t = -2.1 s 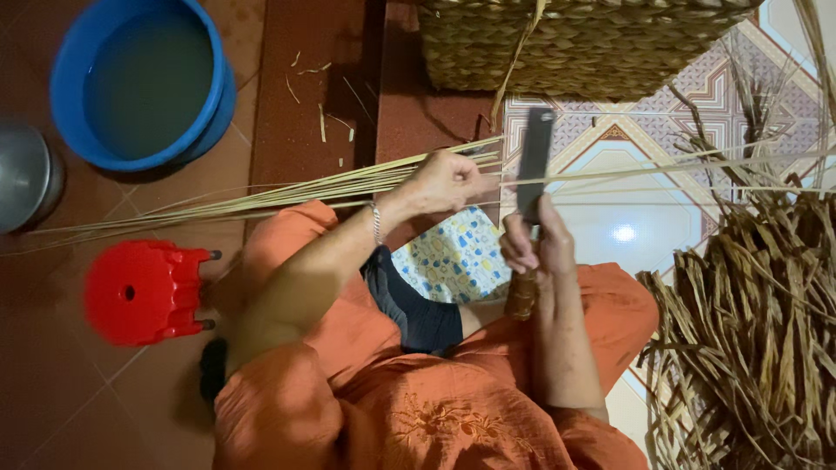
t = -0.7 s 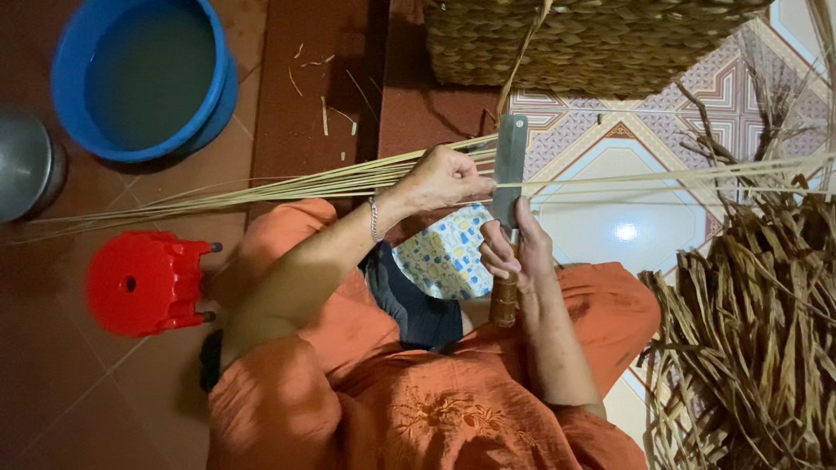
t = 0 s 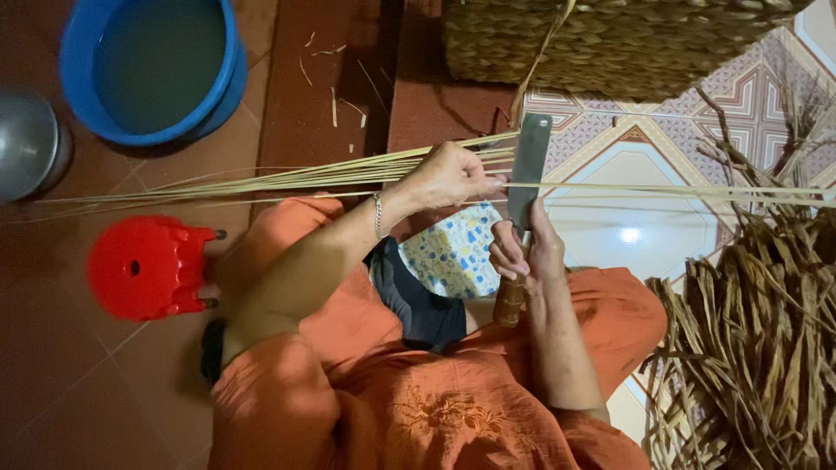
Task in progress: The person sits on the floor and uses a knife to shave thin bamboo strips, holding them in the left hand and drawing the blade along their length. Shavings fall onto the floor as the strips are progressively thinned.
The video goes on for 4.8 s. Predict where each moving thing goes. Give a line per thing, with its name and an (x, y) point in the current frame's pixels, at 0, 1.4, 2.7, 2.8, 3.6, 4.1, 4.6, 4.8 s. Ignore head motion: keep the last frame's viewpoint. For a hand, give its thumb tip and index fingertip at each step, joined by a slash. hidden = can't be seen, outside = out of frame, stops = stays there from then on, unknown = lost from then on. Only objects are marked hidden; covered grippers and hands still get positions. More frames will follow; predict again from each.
knife with wooden handle: (521, 215) (514, 215) (496, 219) (494, 219) (497, 217) (525, 205) (504, 208) (515, 203)
long thin bamboo strip: (522, 185) (517, 190) (507, 188) (508, 189) (497, 187) (483, 171) (489, 176) (478, 170)
left hand: (498, 185)/(473, 194) (500, 194)/(489, 198) (485, 190)/(457, 196) (490, 189)/(461, 197) (470, 187)/(440, 189) (440, 175)/(421, 179) (455, 180)/(433, 186) (434, 169)/(417, 174)
right hand: (544, 198)/(498, 200) (538, 197)/(511, 246) (515, 198)/(481, 235) (513, 205)/(479, 207) (517, 201)/(474, 194) (547, 188)/(502, 167) (525, 191)/(481, 182) (537, 185)/(494, 167)

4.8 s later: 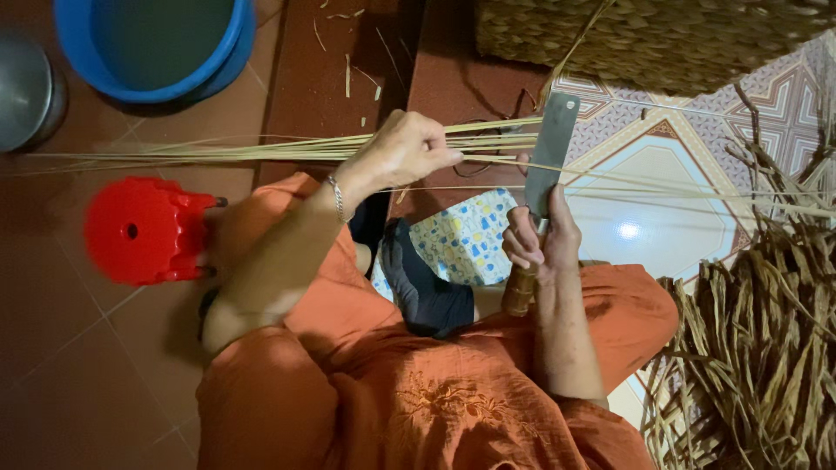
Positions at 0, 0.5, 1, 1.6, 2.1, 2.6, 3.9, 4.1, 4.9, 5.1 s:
knife with wooden handle: (539, 200) (543, 200) (505, 206) (519, 182) (483, 218) (447, 234) (586, 216) (602, 218) (581, 185) (539, 183)
long thin bamboo strip: (503, 161) (500, 159) (514, 175) (508, 143) (533, 170) hidden hidden hidden (636, 181) (576, 172)
left hand: (458, 155)/(438, 158) (455, 157)/(440, 151) (487, 173)/(467, 171) (483, 139)/(464, 142) (525, 159)/(526, 132) (571, 155)/(569, 152) (515, 168)/(510, 169) (509, 162)/(515, 143) (464, 156)/(467, 140) (505, 168)/(501, 165)
right hand: (565, 184)/(522, 159) (568, 184)/(527, 161) (527, 187)/(502, 235) (545, 159)/(519, 229) (485, 178)/(473, 209) (443, 203)/(435, 228) (593, 206)/(581, 209) (614, 207)/(611, 186) (589, 174)/(584, 170) (544, 182)/(540, 171)

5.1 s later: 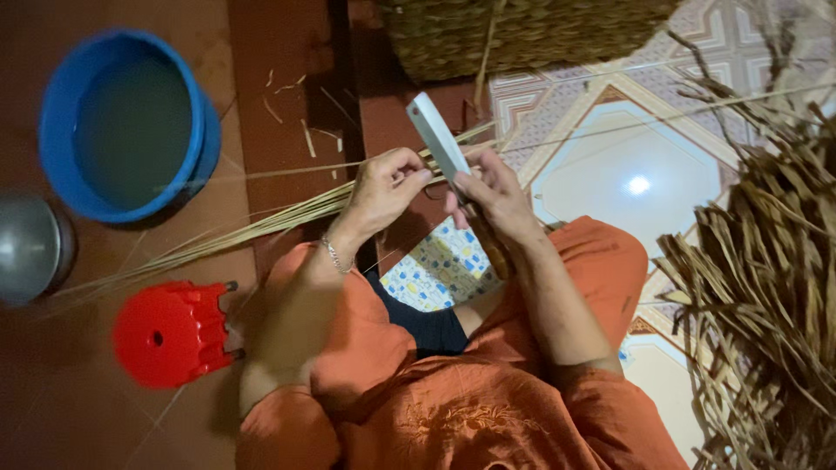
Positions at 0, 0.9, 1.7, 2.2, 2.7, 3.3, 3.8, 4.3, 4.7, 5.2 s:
knife with wooden handle: (457, 176) (484, 171) (468, 179) (532, 157) (608, 140) (469, 192) (463, 186) (506, 170) (545, 157) (648, 149)
long thin bamboo strip: (490, 154) (479, 152) (472, 159) (500, 145) (504, 139) (464, 160) (461, 162) (488, 151) (499, 145) (497, 148)
left hand: (425, 173)/(422, 170) (400, 178)/(395, 181) (403, 188)/(404, 187) (353, 181)/(351, 181) (325, 174)/(324, 171) (384, 167)/(396, 172) (418, 184)/(419, 181) (387, 188)/(390, 186) (361, 186)/(363, 186) (324, 176)/(327, 174)
right hand: (459, 174)/(456, 165) (485, 167)/(487, 146) (467, 179)/(466, 163) (536, 156)/(536, 142) (612, 139)/(619, 129) (475, 196)/(467, 167) (465, 187)/(461, 166) (509, 171)/(510, 149) (546, 157)/(552, 138) (655, 134)/(664, 122)

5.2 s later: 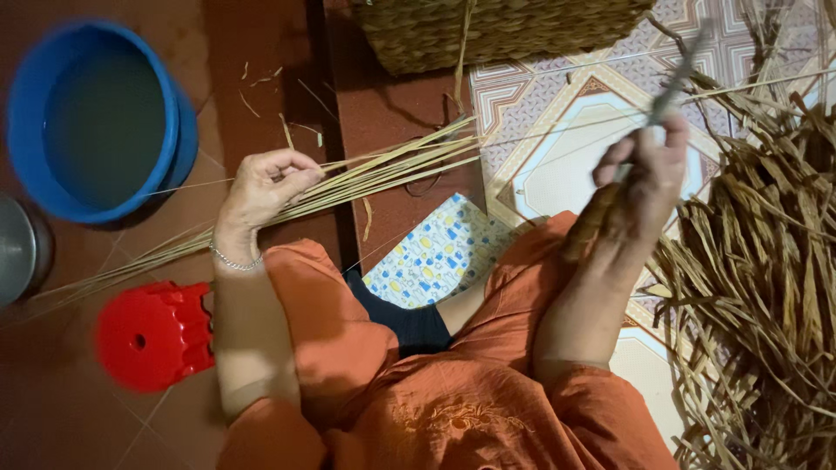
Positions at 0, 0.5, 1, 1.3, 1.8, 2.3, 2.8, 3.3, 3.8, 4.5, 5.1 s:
knife with wooden handle: (640, 141) (443, 191) (567, 147) (445, 191) (479, 176) (507, 167) (478, 181) (526, 160) (555, 152) (667, 147) (629, 145)
long thin bamboo strip: (490, 142) (444, 159) (432, 148) (438, 163) (454, 159) (453, 156) (449, 166) (435, 160) (410, 156) (333, 120) outside
left hand: (316, 174)/(319, 173) (396, 171)/(403, 162) (374, 174)/(377, 173) (410, 179)/(411, 183) (396, 186)/(402, 186) (359, 187)/(364, 185) (400, 187)/(405, 185) (355, 184)/(360, 185) (314, 175)/(315, 176) (257, 156)/(253, 152) outside
right hand: (647, 126)/(655, 113) (447, 198)/(443, 162) (562, 135)/(568, 100) (445, 190)/(443, 171) (480, 172)/(481, 155) (507, 159)/(509, 143) (476, 176)/(479, 160) (528, 155)/(533, 138) (558, 145)/(562, 128) (689, 132)/(692, 121) (645, 127)/(645, 110)

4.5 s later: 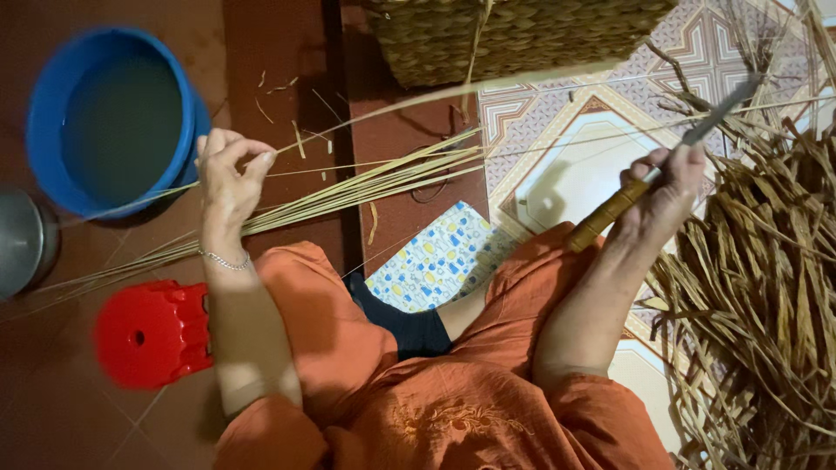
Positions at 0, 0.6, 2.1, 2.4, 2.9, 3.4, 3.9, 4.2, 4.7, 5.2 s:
knife with wooden handle: (669, 159) (632, 157) (510, 123) (503, 107) (525, 158) (479, 152) (449, 178) (471, 163) (505, 155) (516, 149)
long thin bamboo strip: (346, 124) outside (355, 118) (346, 131) (378, 120) (445, 145) (456, 147) (474, 137) stops
small bunch of bamboo strips: hidden hidden (339, 188) (341, 170) (328, 158) stops
left hand: (272, 156)/(268, 152) (3, 57)/(5, 74) (252, 148)/(260, 147) (279, 154)/(286, 153) (350, 125)/(351, 125) (423, 170)/(426, 178) (418, 167)/(411, 167) (409, 167)/(409, 168) (377, 175)/(375, 177) (366, 182)/(368, 171)
right hand: (690, 144)/(693, 135) (647, 139)/(648, 123) (504, 93)/(510, 81) (498, 83)/(498, 75) (520, 147)/(514, 118) (472, 148)/(473, 126) (448, 175)/(444, 157) (472, 162)/(469, 147) (506, 152)/(505, 136) (511, 145)/(516, 133)

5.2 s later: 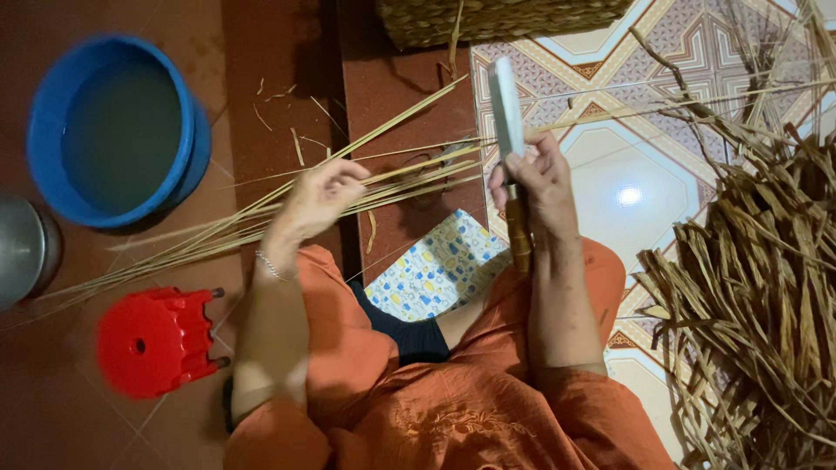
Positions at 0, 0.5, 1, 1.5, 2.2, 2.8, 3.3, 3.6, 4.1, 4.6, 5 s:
knife with wooden handle: (512, 159) (533, 158) (579, 154) (635, 163) (469, 187) (502, 169) (562, 155) (596, 150) (665, 150) (591, 155) (538, 163)
long thin bamboo strip: (477, 148) (482, 144) (487, 142) (455, 150) (414, 163) (444, 160) (460, 147) (448, 148) (196, 114) (295, 107) (165, 143)
left hand: (362, 190)/(365, 178) (351, 183)/(354, 180) (300, 181)/(299, 176) (242, 179)/(239, 176) (379, 181)/(387, 182) (359, 187)/(362, 183) (287, 188)/(287, 184) (257, 192)/(257, 187) (168, 160)/(172, 153) (267, 125)/(274, 120) (139, 215)/(138, 213)
right hand: (507, 155)/(512, 143) (534, 152)/(537, 138) (584, 148)/(591, 135) (643, 151)/(649, 138) (471, 194)/(466, 149) (502, 166)/(504, 154) (565, 150)/(573, 137) (598, 143)/(607, 127) (684, 136)/(688, 128) (595, 161)/(580, 103) (550, 138)/(521, 109)

